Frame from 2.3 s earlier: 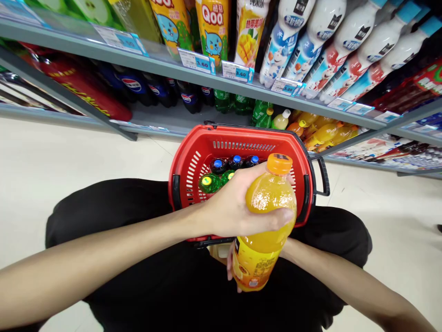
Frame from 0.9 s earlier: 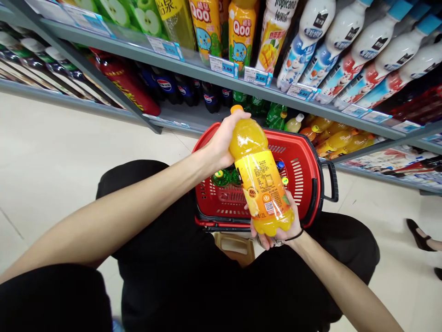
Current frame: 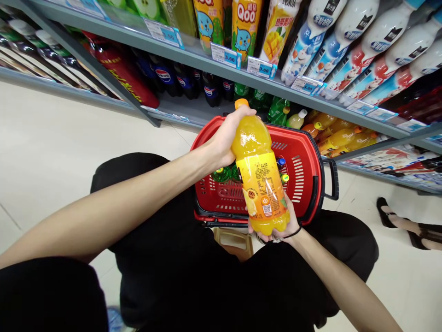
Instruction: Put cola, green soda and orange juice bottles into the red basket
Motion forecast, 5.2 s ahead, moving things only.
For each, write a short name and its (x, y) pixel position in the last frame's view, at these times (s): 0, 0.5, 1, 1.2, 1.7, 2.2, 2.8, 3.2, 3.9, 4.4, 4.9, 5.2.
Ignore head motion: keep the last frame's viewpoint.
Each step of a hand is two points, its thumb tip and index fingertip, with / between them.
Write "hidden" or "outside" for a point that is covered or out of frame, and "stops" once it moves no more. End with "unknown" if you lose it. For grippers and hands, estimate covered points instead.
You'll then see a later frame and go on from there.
large orange juice bottle: (260, 172) (260, 173) (260, 174) (260, 174) (259, 174) (259, 174) (259, 174) (259, 175) (258, 170) (255, 163) stops
right hand: (280, 187)/(245, 209) (276, 189)/(243, 206) (277, 190)/(247, 214) (276, 190)/(246, 213) (276, 190)/(246, 212) (277, 191)/(245, 210) (276, 191)/(246, 212) (276, 191)/(245, 212) (275, 190)/(247, 209) (269, 186)/(243, 198) (265, 187)/(247, 191) (266, 187)/(250, 191)

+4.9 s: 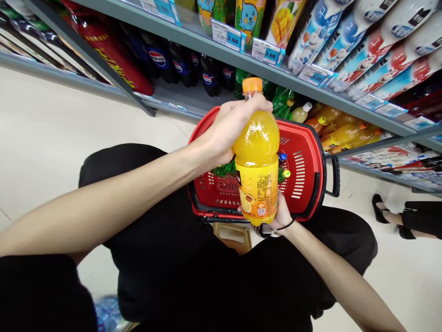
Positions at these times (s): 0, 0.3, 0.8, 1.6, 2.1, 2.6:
large orange juice bottle: (257, 159) (258, 160) (259, 162) (265, 179) (259, 182) (258, 181)
left hand: (274, 103)/(270, 112) (272, 103)/(272, 113) (272, 100)/(274, 115) (278, 106)/(282, 123) (268, 112)/(267, 122) (272, 116)/(269, 124)
right hand: (268, 183)/(249, 186) (268, 183)/(251, 186) (271, 184)/(258, 185) (289, 205)/(248, 229) (275, 206)/(243, 235) (269, 206)/(241, 237)

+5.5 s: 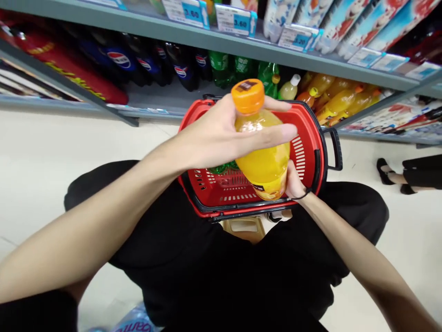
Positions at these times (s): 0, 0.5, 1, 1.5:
large orange juice bottle: (262, 148) (269, 183) (257, 190) (233, 188)
left hand: (296, 129)/(292, 118) (283, 197)/(288, 181) (263, 198)/(260, 185) (238, 196)/(239, 183)

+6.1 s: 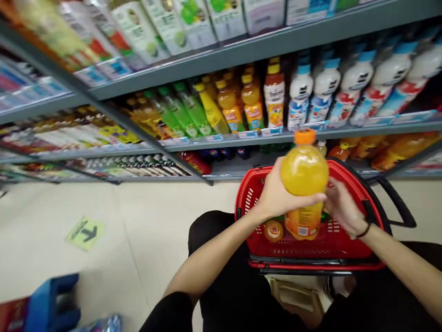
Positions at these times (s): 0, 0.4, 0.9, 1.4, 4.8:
large orange juice bottle: (304, 189) (300, 197) (315, 207) (323, 246) (330, 245)
left hand: (326, 201)/(297, 163) (313, 182)/(297, 162) (312, 190)/(308, 165) (335, 220)/(321, 181) (328, 204)/(309, 189)
right hand: (318, 185)/(302, 190) (307, 199)/(296, 205) unknown

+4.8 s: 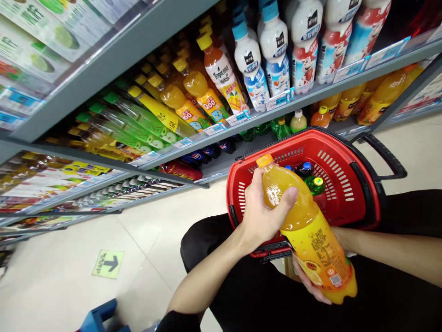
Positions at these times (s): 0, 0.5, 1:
large orange juice bottle: (306, 232) (304, 228) (279, 208)
left hand: (296, 188)/(280, 173) (288, 178)/(276, 169) (267, 165)/(270, 165)

